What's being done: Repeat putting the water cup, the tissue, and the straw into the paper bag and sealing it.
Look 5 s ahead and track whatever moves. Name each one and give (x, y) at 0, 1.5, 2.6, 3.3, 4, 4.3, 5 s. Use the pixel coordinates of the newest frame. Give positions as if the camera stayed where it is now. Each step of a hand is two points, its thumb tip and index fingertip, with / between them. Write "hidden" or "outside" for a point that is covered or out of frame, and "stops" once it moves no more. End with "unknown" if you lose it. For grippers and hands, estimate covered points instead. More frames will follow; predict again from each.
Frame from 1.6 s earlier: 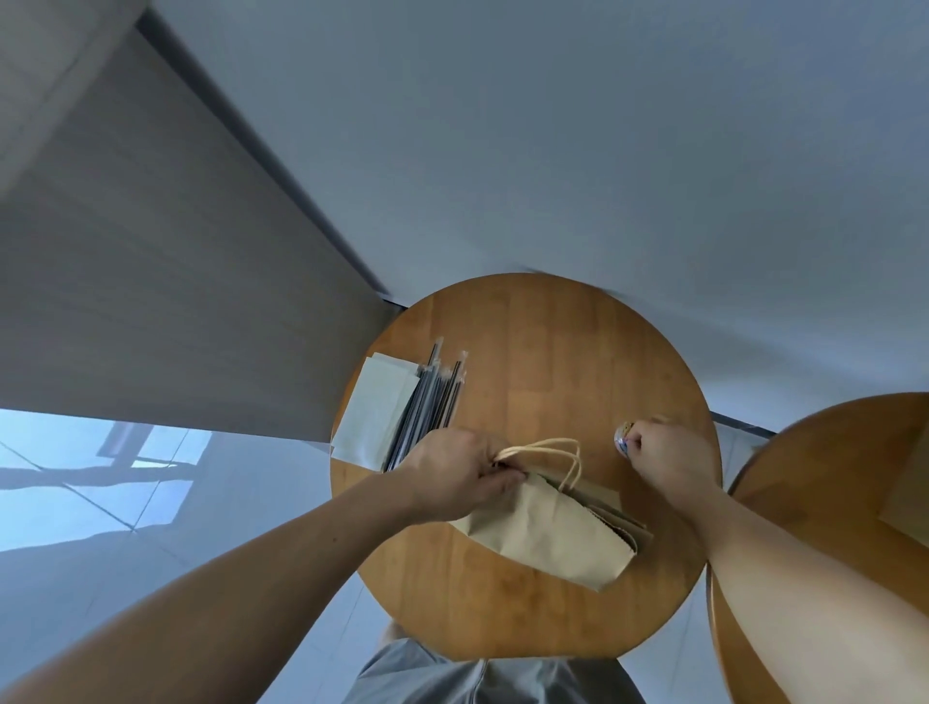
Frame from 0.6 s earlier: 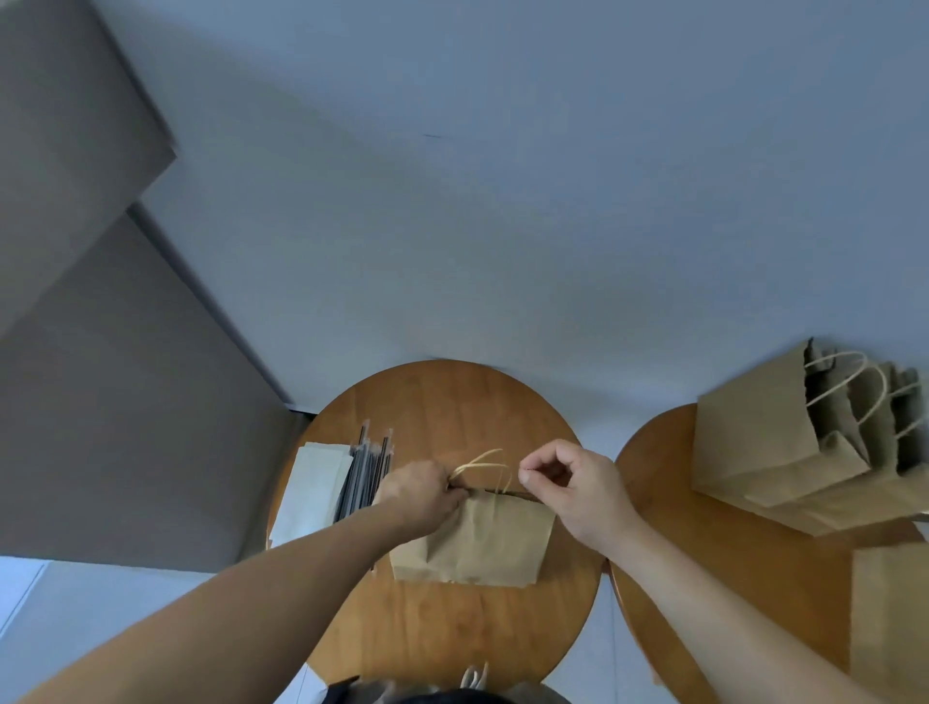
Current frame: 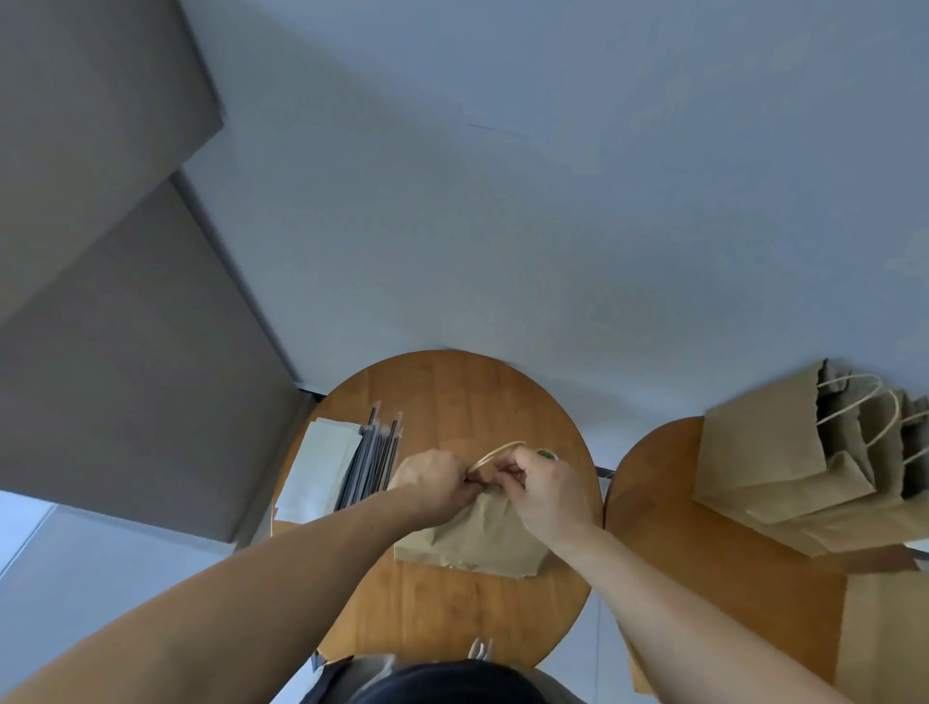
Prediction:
brown paper bag: (476, 534) (481, 535) (480, 524) (341, 440) hidden hidden hidden
red paper clip: (489, 476) (488, 490) (492, 491) (377, 333) hidden hidden hidden
left hand: (479, 478)/(454, 493) (481, 477)/(470, 486) (422, 499)/(415, 506) (261, 386)/(274, 393) unknown
right hand: (499, 475)/(494, 469) (487, 482)/(492, 484) (532, 521)/(532, 503) (463, 359)/(471, 355) unknown

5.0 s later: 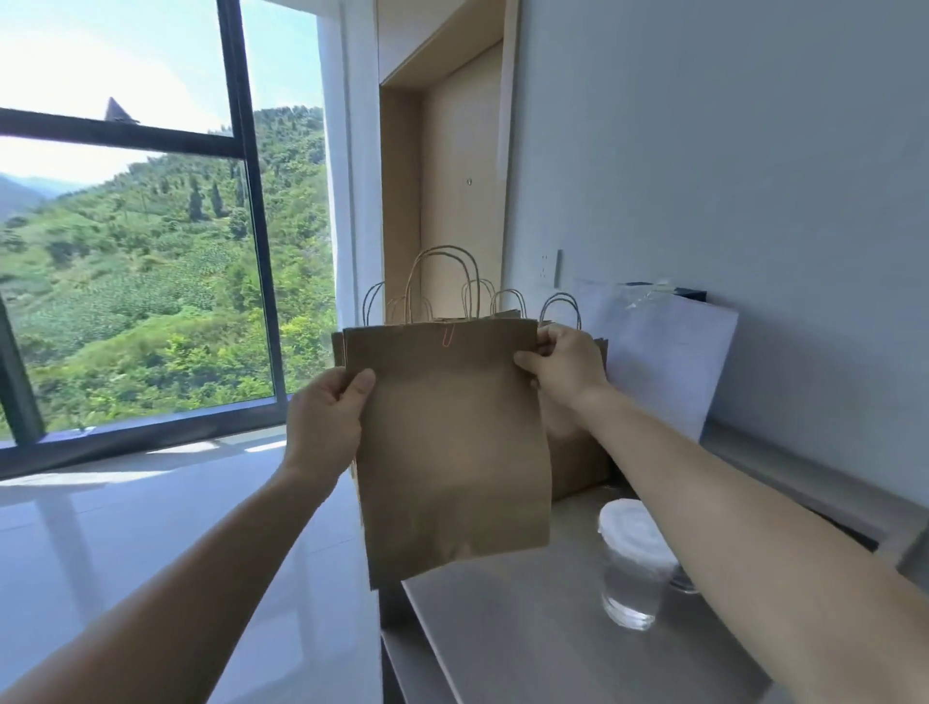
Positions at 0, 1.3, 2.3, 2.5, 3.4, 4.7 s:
brown paper bag: (450, 447) (432, 438) (540, 506) stops
red paper clip: (447, 335) (442, 365) hidden hidden hidden hidden
left hand: (368, 370)/(377, 381) (392, 406)/(391, 415) (859, 619)/(824, 520) outside unknown
right hand: (515, 356)/(522, 349) (496, 360)/(489, 344) outside outside unknown

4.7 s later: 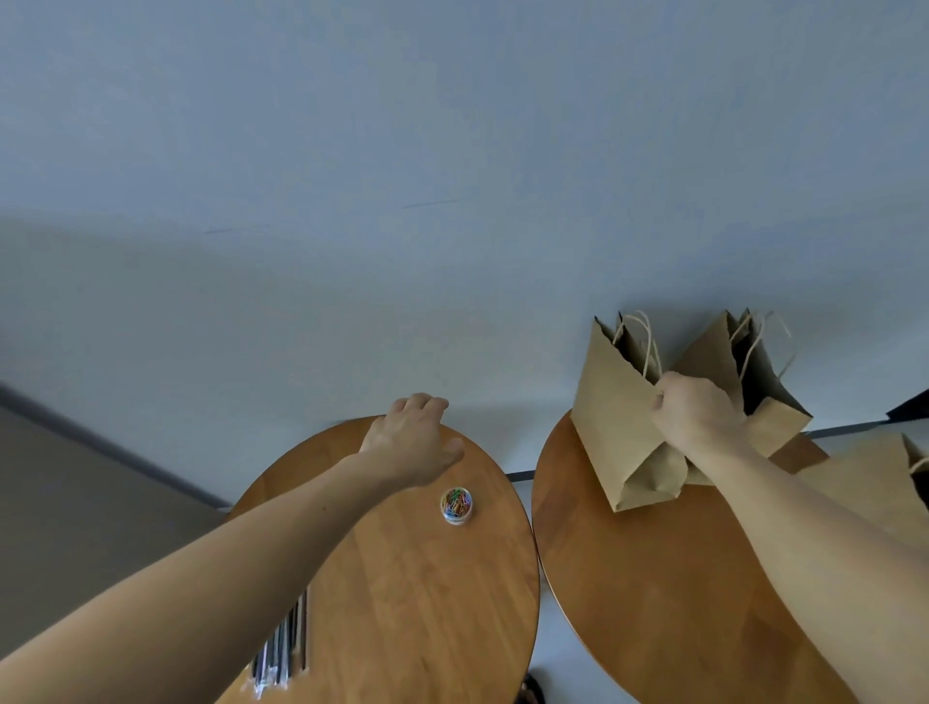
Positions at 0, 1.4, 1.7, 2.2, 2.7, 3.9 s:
brown paper bag: (629, 418) (246, 616) (267, 581) (294, 566) (238, 587) (238, 587)
left hand: (456, 436)/(443, 394) (318, 577)/(304, 554) (313, 569)/(306, 575) (260, 570)/(259, 581) (310, 591)/(300, 527) outside
right hand: (665, 398)/(665, 401) (324, 597)/(359, 569) (330, 555)/(359, 536) (412, 541)/(421, 537) (345, 586)/(379, 529) outside

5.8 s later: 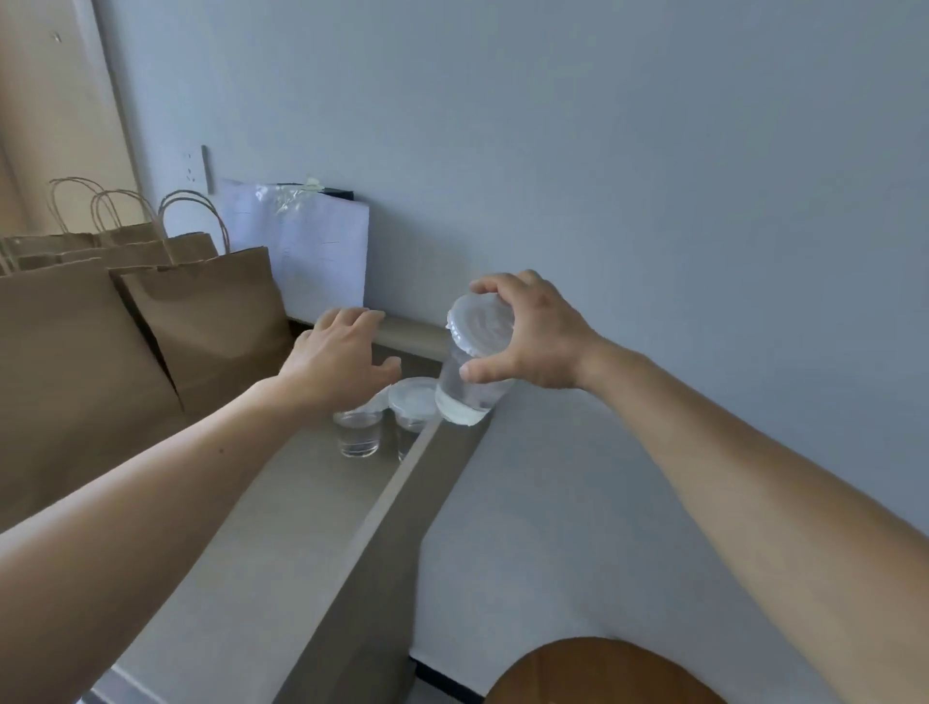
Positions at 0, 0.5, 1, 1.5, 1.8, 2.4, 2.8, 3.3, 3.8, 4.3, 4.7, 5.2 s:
clear lidded water cup: (476, 357) (769, 528) (834, 680) outside outside outside outside outside outside outside outside outside
left hand: (397, 356)/(379, 309) (636, 491)/(616, 435) outside/(691, 673) outside outside outside outside outside outside outside outside outside
right hand: (460, 373)/(470, 286) (726, 534)/(731, 447) (786, 689)/(785, 603) outside/(792, 658) outside outside outside outside outside outside outside outside

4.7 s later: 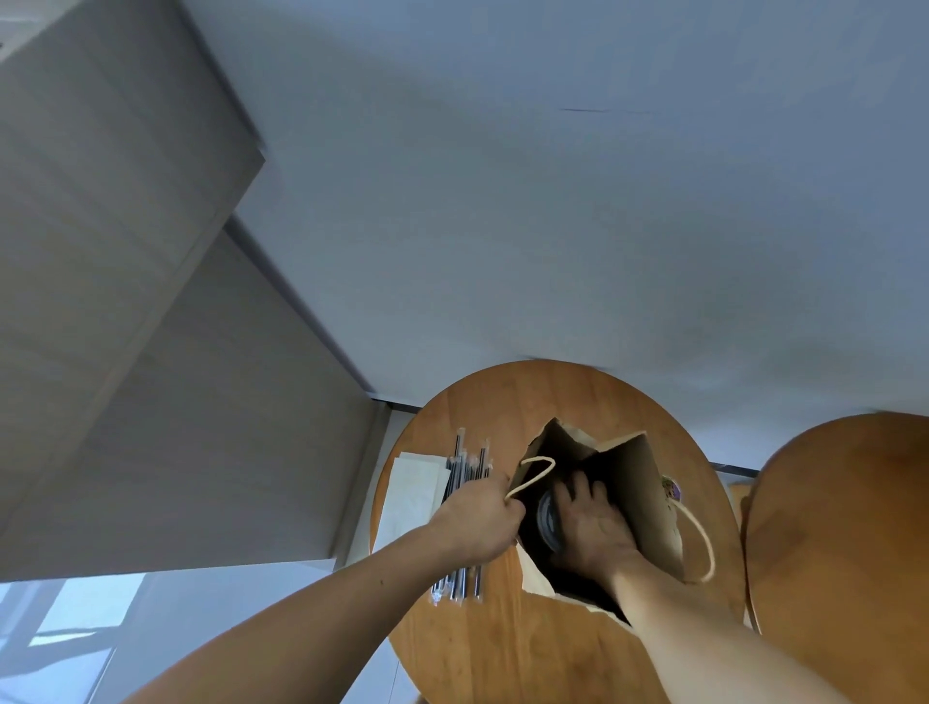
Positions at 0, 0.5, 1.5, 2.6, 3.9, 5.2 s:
clear lidded water cup: (553, 520) (572, 529) stops
white tissue: (412, 498) (412, 498) (412, 498) (404, 508) (396, 493) (436, 441)
left hand: (516, 496)/(515, 505) (546, 507)/(532, 447) (389, 443)/(379, 449) (382, 486)/(380, 484) (399, 482)/(400, 476) (433, 434)/(454, 427)
right hand: (546, 549)/(551, 479) (564, 497)/(563, 453) (437, 468)/(432, 476) (428, 500)/(428, 510) (456, 508)/(466, 509) (435, 442)/(450, 443)

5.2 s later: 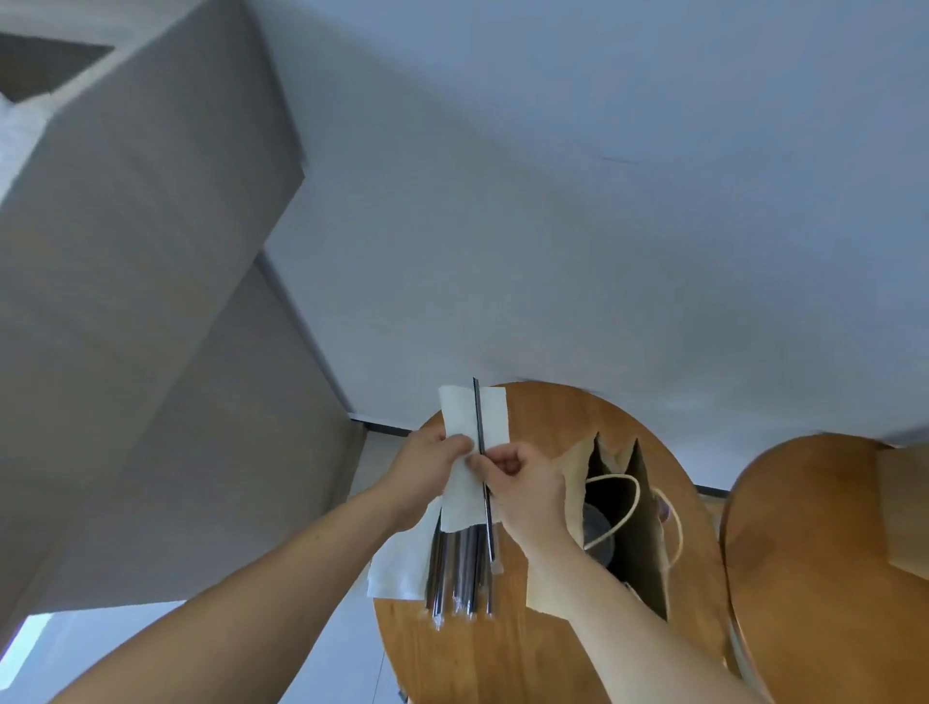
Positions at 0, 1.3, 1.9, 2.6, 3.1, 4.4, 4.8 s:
brown paper bag: (610, 530) (598, 550) (598, 545) (602, 531) (598, 540) (591, 538) (589, 569)
white tissue: (472, 454) (652, 387) (601, 503) (573, 529) (586, 546) hidden hidden
wrapped black straw: (483, 467) (655, 403) (599, 502) (574, 511) (592, 537) hidden hidden
left hand: (469, 448)/(486, 441) (606, 509)/(588, 481) (550, 488)/(561, 495) (530, 498)/(546, 484) (559, 490)/(562, 487) (611, 549)/(600, 560) (588, 541)/(587, 563)
right hand: (467, 456)/(482, 457) (651, 390)/(654, 390) (598, 501)/(600, 498) (581, 520)/(580, 525) (588, 498)/(598, 489) (632, 533)/(611, 514) (633, 527)/(630, 521)

